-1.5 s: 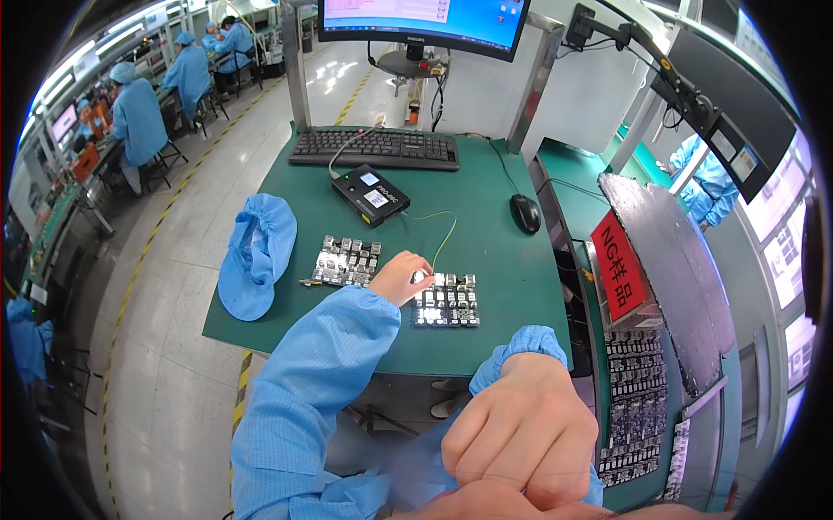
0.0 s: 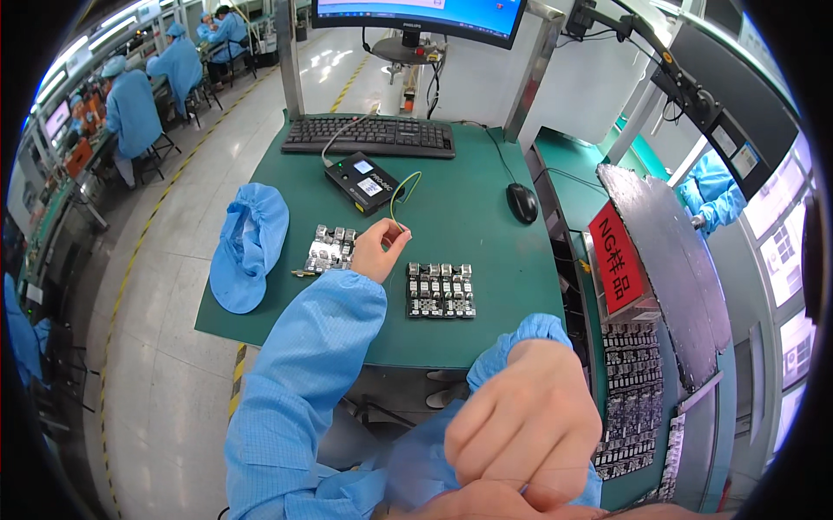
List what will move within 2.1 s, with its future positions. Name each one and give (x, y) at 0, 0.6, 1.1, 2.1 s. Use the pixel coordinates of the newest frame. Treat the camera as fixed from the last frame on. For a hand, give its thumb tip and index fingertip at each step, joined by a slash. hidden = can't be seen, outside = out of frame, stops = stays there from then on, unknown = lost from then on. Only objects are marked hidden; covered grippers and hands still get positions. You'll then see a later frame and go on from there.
thin yellow-green programmer cable: (405, 181) (416, 193) (436, 211) (439, 224)
right hand: (567, 497)/(535, 475) (492, 206)/(494, 208) (463, 228)/(466, 227) (509, 199)/(520, 184)

